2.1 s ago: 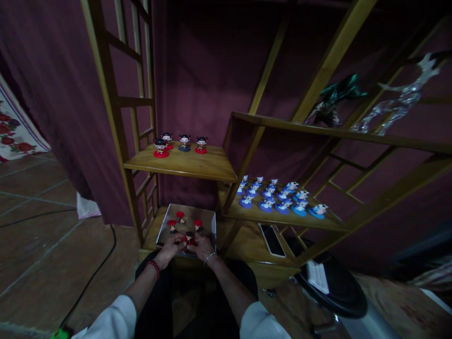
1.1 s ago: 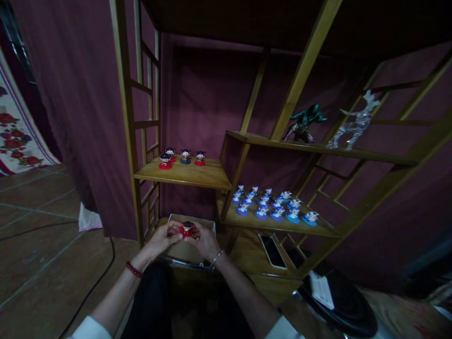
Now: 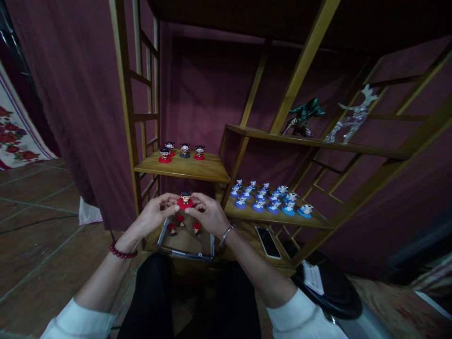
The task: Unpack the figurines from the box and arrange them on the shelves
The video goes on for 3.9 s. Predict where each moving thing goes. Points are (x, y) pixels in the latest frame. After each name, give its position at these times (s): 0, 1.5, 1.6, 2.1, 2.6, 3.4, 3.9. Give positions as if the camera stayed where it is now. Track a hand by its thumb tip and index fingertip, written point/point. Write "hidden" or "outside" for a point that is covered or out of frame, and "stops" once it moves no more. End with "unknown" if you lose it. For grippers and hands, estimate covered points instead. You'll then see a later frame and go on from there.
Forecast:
black-haired figurine on red base: (185, 201) (182, 160) stops
left hand: (181, 208)/(181, 200) (173, 172)/(174, 164) (174, 172)/(174, 164) (177, 170)/(179, 163) stops
right hand: (185, 211)/(187, 197) (178, 164)/(183, 160) (178, 164)/(182, 160) (179, 163)/(184, 161) (180, 163)/(185, 161) (180, 163)/(184, 161) (182, 160)/(187, 156)

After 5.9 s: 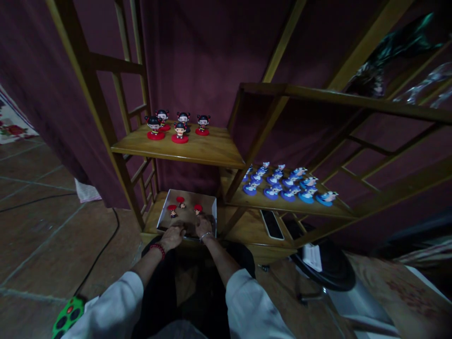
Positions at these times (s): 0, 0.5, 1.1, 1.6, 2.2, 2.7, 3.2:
black-haired figurine with orange top: (198, 213) (197, 210) (197, 211) (191, 216) (187, 220) (186, 222) (187, 224)
left hand: (184, 232)/(185, 233) (183, 229)/(186, 229) (184, 229)/(188, 226) (182, 226)/(185, 217) stops
right hand: (198, 224)/(196, 217) (199, 219)/(194, 212) (198, 216)/(194, 216) (191, 220)/(190, 217) (187, 223)/(186, 213) (186, 221)/(186, 218) (186, 222)/(187, 217)

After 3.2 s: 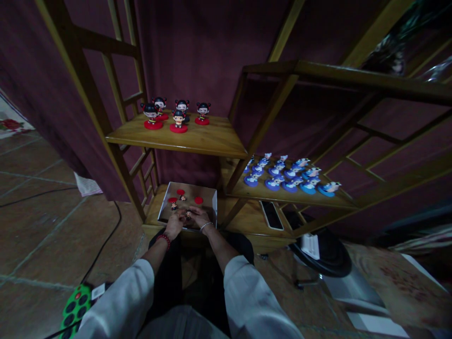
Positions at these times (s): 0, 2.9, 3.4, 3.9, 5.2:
round red figurine base: (172, 200) hidden (184, 215) stops

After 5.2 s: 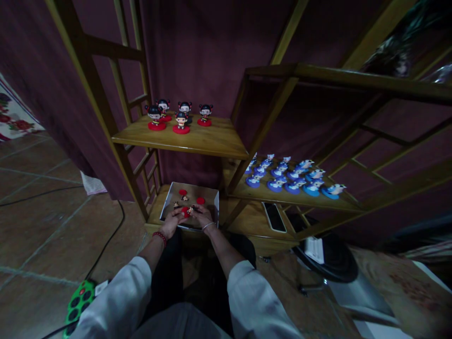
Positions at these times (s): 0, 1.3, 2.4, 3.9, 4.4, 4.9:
black-haired figurine with orange top: (190, 211) (192, 211) (191, 213) (191, 202) (191, 200) (195, 201)

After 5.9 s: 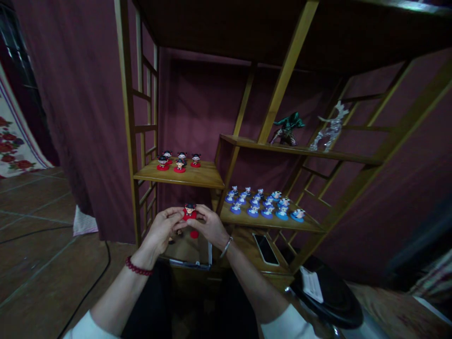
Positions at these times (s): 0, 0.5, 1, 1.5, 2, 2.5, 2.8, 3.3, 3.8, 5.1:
black-haired figurine with orange top: (190, 210) (190, 191) (195, 178) (196, 169) (194, 169) (194, 168) (195, 168) (195, 168) (194, 169) (196, 164)
round red figurine base: (189, 217) (190, 198) (193, 185) (196, 175) (194, 175) (194, 173) stops
left hand: (185, 213)/(185, 210) (184, 200)/(184, 196) (186, 188)/(185, 184) (188, 178)/(192, 174) (191, 180)/(194, 177) (192, 177)/(194, 173) (193, 177)/(195, 174) (193, 176)/(194, 177) (196, 176)/(196, 176) (184, 186)/(192, 181)
right hand: (187, 221)/(186, 211) (187, 205)/(187, 193) (190, 190)/(191, 179) (193, 178)/(195, 168) (194, 175)/(196, 167) (193, 173)/(195, 165) (193, 172)/(194, 165) (193, 172)/(193, 164) (194, 171)/(195, 163) (197, 171)/(198, 162)

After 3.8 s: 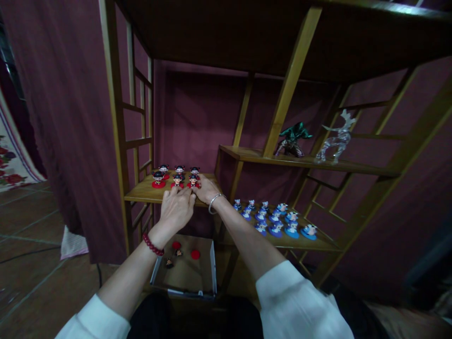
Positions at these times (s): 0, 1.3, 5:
round red figurine base: (177, 246) (177, 246) (181, 269)
left hand: (195, 196)/(194, 195) (181, 208)/(190, 202) (172, 262)/(173, 255)
right hand: (192, 188)/(193, 178) (195, 190)/(197, 180) (185, 271)/(184, 270)

